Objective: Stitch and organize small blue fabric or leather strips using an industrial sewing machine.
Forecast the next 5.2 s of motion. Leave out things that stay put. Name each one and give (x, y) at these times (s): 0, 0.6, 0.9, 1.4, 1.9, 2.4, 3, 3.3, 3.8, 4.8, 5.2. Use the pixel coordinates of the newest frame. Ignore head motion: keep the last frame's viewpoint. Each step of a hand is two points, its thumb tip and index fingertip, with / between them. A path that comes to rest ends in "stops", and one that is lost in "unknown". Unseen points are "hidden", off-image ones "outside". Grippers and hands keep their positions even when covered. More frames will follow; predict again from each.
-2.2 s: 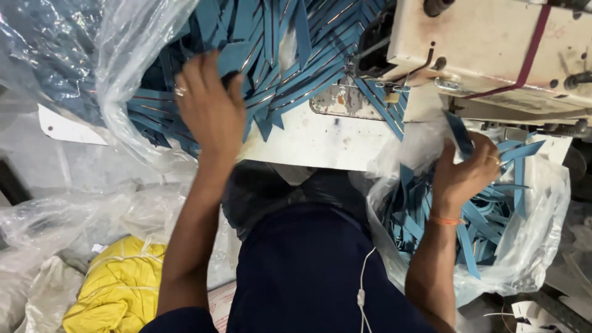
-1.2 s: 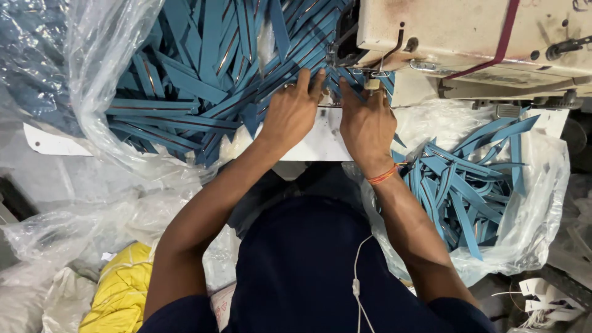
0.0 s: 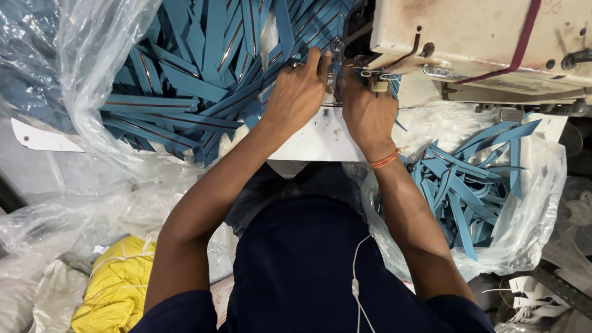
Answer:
blue strip: (256, 108) (293, 94) (293, 94) (293, 94) hidden hidden hidden hidden hidden hidden hidden
blue strip: hidden hidden hidden hidden (459, 170) (347, 90) (386, 119) (386, 112) (388, 95) hidden hidden
blue strip: hidden hidden hidden (285, 15) (230, 122) (234, 111) (232, 109) (234, 106) (235, 103) hidden hidden
blue strip: hidden hidden hidden hidden hidden hidden hidden hidden hidden (371, 108) (341, 88)
left hand: (314, 76)/(321, 51) (266, 43)/(273, 26) (258, 27)/(273, 15) (262, 23)/(271, 22) (295, 107)/(314, 87) (303, 103)/(318, 73) (306, 96)/(319, 68) (307, 91)/(318, 60) (305, 75)/(318, 39) (317, 94)/(325, 77) (312, 89)/(319, 65)
right hand: (348, 83)/(345, 70) (423, 127)/(429, 114) (466, 158)/(473, 150) (461, 187)/(471, 174) (432, 155)/(444, 152) (340, 102)/(345, 83) (336, 91)/(341, 73) (337, 82)/(338, 68) (336, 69)/(339, 73) (364, 110)/(373, 96) (341, 98)/(344, 80)

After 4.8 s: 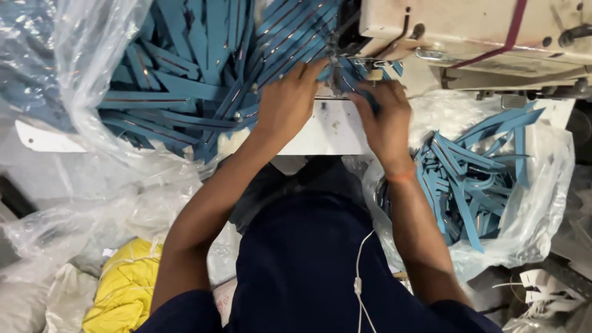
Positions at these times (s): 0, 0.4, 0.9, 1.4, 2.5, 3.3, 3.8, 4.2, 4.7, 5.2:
blue strip: (363, 93) (333, 76) (330, 61) hidden (369, 91) hidden hidden hidden hidden hidden
blue strip: hidden hidden hidden hidden (440, 114) (335, 72) (333, 61) (345, 65) (345, 65) hidden
blue strip: hidden hidden hidden hidden hidden hidden hidden hidden (490, 170) (340, 89)
left hand: (311, 85)/(318, 67) (308, 82)/(313, 58) (308, 71)/(314, 46) (311, 59)/(319, 27) (301, 98)/(311, 73) (301, 92)/(312, 61) (301, 78)/(310, 48) (300, 75)/(293, 48) (221, 115)/(216, 97) (298, 100)/(314, 71)
right hand: (358, 97)/(365, 83) (335, 88)/(337, 70) (336, 75)/(336, 58) (342, 60)/(343, 57) (451, 123)/(447, 117) (334, 84)/(334, 67) (335, 68)/(338, 59) (357, 77)/(364, 67) (473, 161)/(486, 154) (342, 101)/(344, 84)

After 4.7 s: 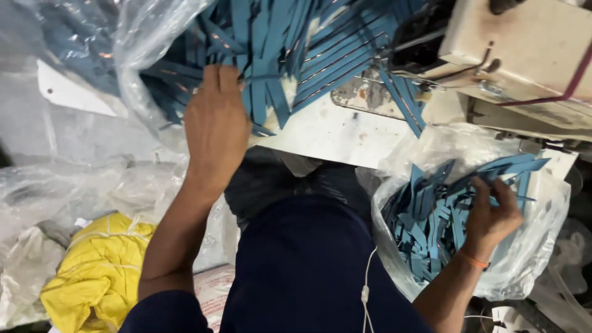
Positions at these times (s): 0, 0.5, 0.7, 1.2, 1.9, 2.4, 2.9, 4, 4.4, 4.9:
blue strip: (483, 190) (359, 92) (360, 91) (355, 81) (351, 69) (366, 85) (380, 101) hidden hidden hidden
blue strip: hidden hidden hidden hidden hidden hidden (437, 185) (367, 96) (362, 82) (360, 74)
blue strip: hidden hidden hidden hidden hidden hidden (260, 120) (284, 117) (287, 110) (288, 106)
left hand: (245, 100)/(244, 80) (318, 97)/(339, 71) (319, 99)/(339, 70) (323, 96)/(342, 67) (325, 82)/(340, 53) (328, 68)/(342, 37) (249, 112)/(249, 104) (335, 95)/(343, 70) (342, 87)/(342, 64) (341, 83)/(346, 54)
right hand: (472, 179)/(484, 174) (362, 104)/(368, 88) (361, 100)/(367, 83) (356, 95)/(363, 76) (354, 80)/(360, 62) (366, 72)/(372, 66) (434, 187)/(442, 182) (364, 105)/(368, 87) (363, 94)/(364, 79) (366, 88)/(366, 71)

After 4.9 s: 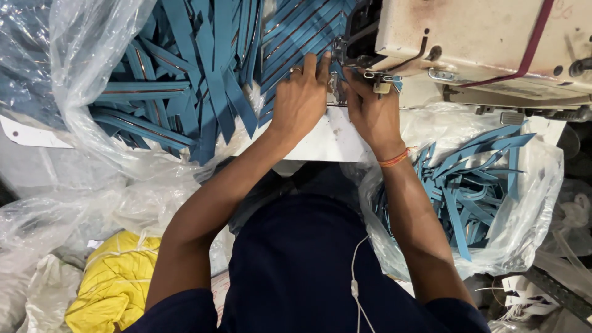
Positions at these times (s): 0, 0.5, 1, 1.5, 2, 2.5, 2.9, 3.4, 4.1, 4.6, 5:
blue strip: (340, 73) (354, 85) (367, 97) (367, 97) hidden hidden hidden hidden hidden hidden hidden
blue strip: (266, 113) (265, 105) (291, 96) (291, 96) hidden hidden hidden hidden hidden hidden hidden
blue strip: hidden hidden (420, 163) (425, 162) (336, 84) (337, 75) (350, 80) (366, 86) (366, 86) hidden hidden
blue strip: hidden hidden hidden hidden hidden hidden hidden hidden (422, 164) (338, 95) (336, 90)
blue strip: hidden hidden hidden hidden hidden hidden hidden hidden (276, 115) (254, 136) (259, 109)
left hand: (323, 82)/(325, 52) (330, 73)/(329, 41) (210, 75)/(176, 53) (249, 106)/(266, 79) (300, 95)/(318, 66) (300, 86)/(317, 58) (300, 79)/(318, 48) (292, 53)/(279, 30) (248, 125)/(252, 110) (301, 111)/(315, 87) (315, 97)/(309, 71)
right hand: (347, 87)/(346, 69) (352, 80)/(357, 70) (407, 182)/(426, 173) (414, 172)/(429, 169) (347, 98)/(341, 84) (350, 90)/(342, 72) (348, 78)/(341, 66) (377, 99)/(382, 89) (416, 178)/(429, 176) (342, 114)/(345, 93) (338, 105)/(341, 84)

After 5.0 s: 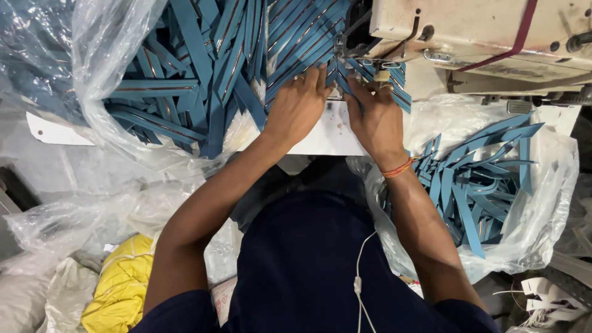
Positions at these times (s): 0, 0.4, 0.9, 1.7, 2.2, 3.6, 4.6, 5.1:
blue strip: (346, 85) (342, 80) (340, 71) (373, 80) (363, 89) hidden hidden hidden
blue strip: (271, 104) (268, 95) (267, 90) (279, 87) (290, 85) hidden hidden hidden
blue strip: hidden hidden hidden hidden (433, 176) (341, 84) (336, 68) (347, 76)
left hand: (326, 93)/(319, 66) (316, 83)/(319, 61) (316, 75)/(318, 55) (333, 63)/(321, 46) (224, 48)/(204, 53) (303, 94)/(317, 63) (310, 79)/(321, 48) (316, 62)/(326, 31)
right hand: (348, 98)/(351, 78) (346, 91)/(348, 72) (348, 85)/(349, 65) (369, 84)/(372, 69) (434, 170)/(443, 166) (343, 97)/(346, 77) (345, 79)/(342, 61) (349, 66)/(351, 61)

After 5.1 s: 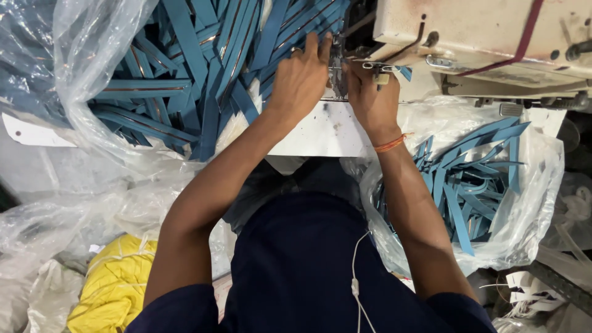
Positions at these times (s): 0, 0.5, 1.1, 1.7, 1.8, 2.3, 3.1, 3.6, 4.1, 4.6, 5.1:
blue strip: (345, 78) (355, 85) hidden hidden hidden hidden hidden hidden hidden hidden hidden
blue strip: hidden (415, 141) (347, 91) (341, 88) (337, 84) (333, 76) (349, 89) (359, 97) (359, 97) hidden hidden
blue strip: hidden hidden hidden hidden hidden hidden hidden hidden (422, 184) (345, 97) (340, 91)
right hand: (347, 69)/(349, 64) (415, 150)/(428, 145) (343, 98)/(348, 84) (345, 106)/(345, 85) (342, 101)/(343, 80) (338, 93)/(340, 73) (347, 74)/(344, 71) (427, 163)/(435, 156) (400, 190)/(410, 186) (361, 114)/(356, 90) (340, 102)/(342, 80)

